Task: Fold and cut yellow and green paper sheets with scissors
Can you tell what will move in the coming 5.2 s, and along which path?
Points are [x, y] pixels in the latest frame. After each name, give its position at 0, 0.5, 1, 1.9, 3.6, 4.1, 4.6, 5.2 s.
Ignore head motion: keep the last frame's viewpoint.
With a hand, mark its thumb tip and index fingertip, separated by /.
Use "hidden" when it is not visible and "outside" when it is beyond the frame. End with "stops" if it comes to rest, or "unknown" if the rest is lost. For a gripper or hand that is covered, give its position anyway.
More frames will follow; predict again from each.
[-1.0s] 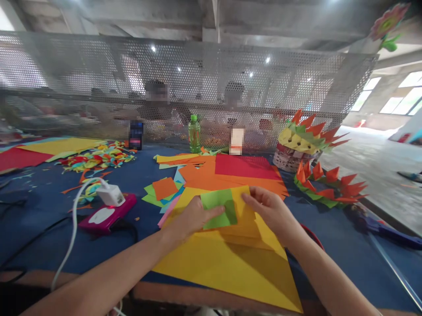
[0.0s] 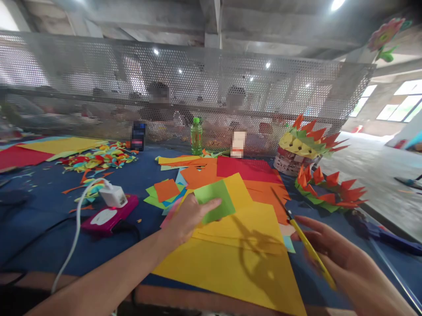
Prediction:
green paper square: [215, 201] [201, 187] [206, 195] [217, 208] [216, 207] [200, 190] [203, 196] [202, 197]
small yellow paper piece: [235, 193] [221, 176] [226, 182] [237, 200] [239, 201] [220, 178] [225, 185] [224, 185]
scissors with yellow and red handles: [303, 237] [259, 237] [245, 232] [248, 235] [258, 234] [257, 244] [241, 236] [240, 237]
left hand: [225, 199]/[224, 193] [212, 185]/[212, 182] [217, 191]/[219, 186] [227, 209]/[228, 210] [229, 205]/[230, 202] [211, 185]/[213, 177] [215, 192]/[217, 191] [216, 192]/[218, 189]
right hand: [301, 241]/[294, 220] [257, 230]/[240, 227] [236, 228]/[232, 226] [233, 219]/[242, 217] [243, 219]/[249, 214] [240, 237]/[242, 247] [224, 224]/[228, 232] [222, 227]/[229, 235]

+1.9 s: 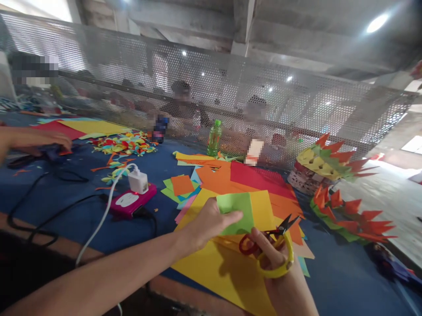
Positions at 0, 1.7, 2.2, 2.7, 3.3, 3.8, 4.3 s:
green paper square: [236, 212] [236, 211] [223, 191] [226, 198] stops
small yellow paper piece: [258, 209] [260, 210] [245, 183] [249, 191] stops
scissors with yellow and red handles: [272, 247] [282, 248] [284, 258] [267, 246] stops
left hand: [248, 216]/[247, 216] [251, 212]/[250, 209] [236, 188]/[236, 181] [239, 196]/[239, 195] stops
right hand: [252, 227]/[258, 226] [263, 229]/[266, 225] [263, 247]/[258, 257] [246, 230]/[244, 239] [245, 233]/[246, 242] [244, 232]/[245, 242] [245, 232]/[248, 248]

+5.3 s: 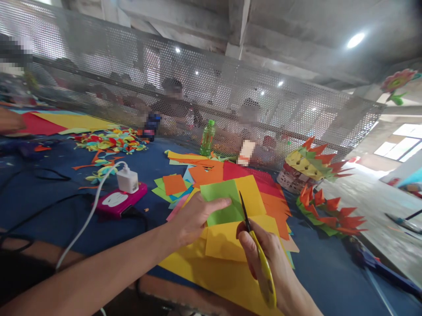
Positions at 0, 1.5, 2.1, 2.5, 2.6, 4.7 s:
green paper square: [222, 202] [225, 207] stops
small yellow paper piece: [247, 197] [243, 205] [242, 208] hidden hidden [243, 207]
scissors with yellow and red handles: [257, 246] [257, 247] [257, 247] [257, 248] [257, 248] [302, 239]
left hand: [236, 200]/[239, 190] [240, 205]/[242, 199] [241, 208]/[242, 200] [242, 210]/[245, 202] [242, 210]/[245, 203] [240, 207]/[241, 199]
right hand: [237, 231]/[241, 246] [239, 232]/[246, 255] [240, 230]/[251, 268] [239, 232]/[251, 267] [239, 232]/[250, 265] [284, 223]/[291, 231]

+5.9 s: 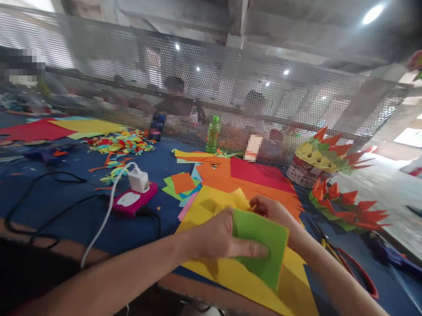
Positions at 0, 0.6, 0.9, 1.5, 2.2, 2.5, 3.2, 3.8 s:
green paper square: [260, 246] [256, 249] [250, 235] [248, 216] [265, 214] [269, 229] [262, 185] [194, 184]
small yellow paper piece: [284, 256] [283, 257] [276, 245] [262, 218] [240, 216] [241, 229] [251, 257] [257, 280]
small yellow paper offcut: [240, 200] [221, 177] [215, 162] stops
left hand: [271, 248]/[272, 240] [277, 262]/[281, 253] [269, 250]/[272, 241] [257, 219]/[256, 213] [251, 209]/[234, 223] [254, 216]/[242, 219] [267, 252]/[265, 258] [258, 272]/[270, 280]
right hand: [245, 213]/[250, 212] [224, 179]/[225, 179] [217, 163]/[218, 162] [254, 193]/[259, 208] [282, 219]/[272, 221] [272, 226]/[274, 239] [262, 192]/[266, 201] [201, 187]/[202, 187]

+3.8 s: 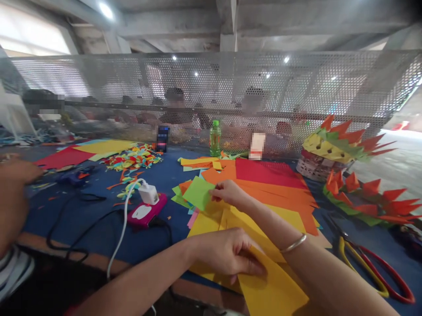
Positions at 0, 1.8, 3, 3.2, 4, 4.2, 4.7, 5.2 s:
small yellow paper piece: [267, 285] [225, 201] [236, 215] [239, 219] [251, 221] [252, 223] [254, 229] [255, 228]
long yellow paper strip: [254, 230] [287, 226] [293, 233] [303, 246] [296, 245] [300, 245] [296, 247] [294, 246]
left hand: [267, 277]/[280, 286] [222, 191]/[216, 198] unknown
right hand: [207, 193]/[209, 193] [286, 217]/[289, 226] [291, 217]/[284, 219] [281, 221]/[278, 225] [282, 220]/[278, 235] [282, 221]/[285, 243] [275, 224]/[290, 242] [275, 224]/[288, 241]

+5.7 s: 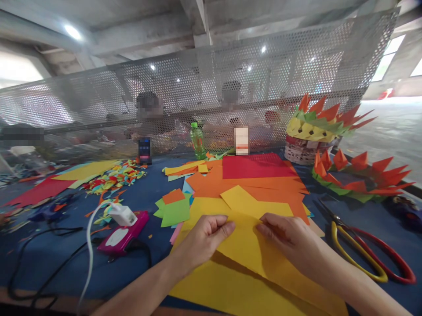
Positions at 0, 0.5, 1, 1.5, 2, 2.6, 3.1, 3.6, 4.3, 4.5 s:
small yellow paper piece: [234, 234] [237, 235] [236, 244] [237, 233] [237, 234] [237, 239] [237, 237] [237, 236] [236, 245] [232, 236]
scissors with yellow and red handles: [360, 244] [360, 244] [360, 244] [360, 244] [360, 244] [360, 244] [360, 244] [360, 244] [360, 244] [351, 245]
long yellow paper strip: [265, 255] [268, 257] [272, 267] [275, 273] [274, 273] [269, 264] [270, 263] [269, 263] [271, 267] [265, 245]
left hand: [241, 226]/[234, 242] [247, 241]/[250, 235] [254, 253]/[259, 238] [253, 249]/[257, 239] [255, 253]/[259, 237] [250, 246]/[258, 233] [250, 241]/[256, 234] [250, 240]/[258, 237] [250, 248]/[252, 236] [244, 235]/[245, 227]
right hand: [259, 225]/[274, 241] [259, 225]/[274, 242] [255, 232]/[265, 247] [254, 239]/[266, 249] [253, 239]/[265, 249] [254, 233]/[268, 245] [255, 234]/[268, 246] [254, 234]/[267, 246] [260, 230]/[261, 235] [315, 212]/[308, 213]

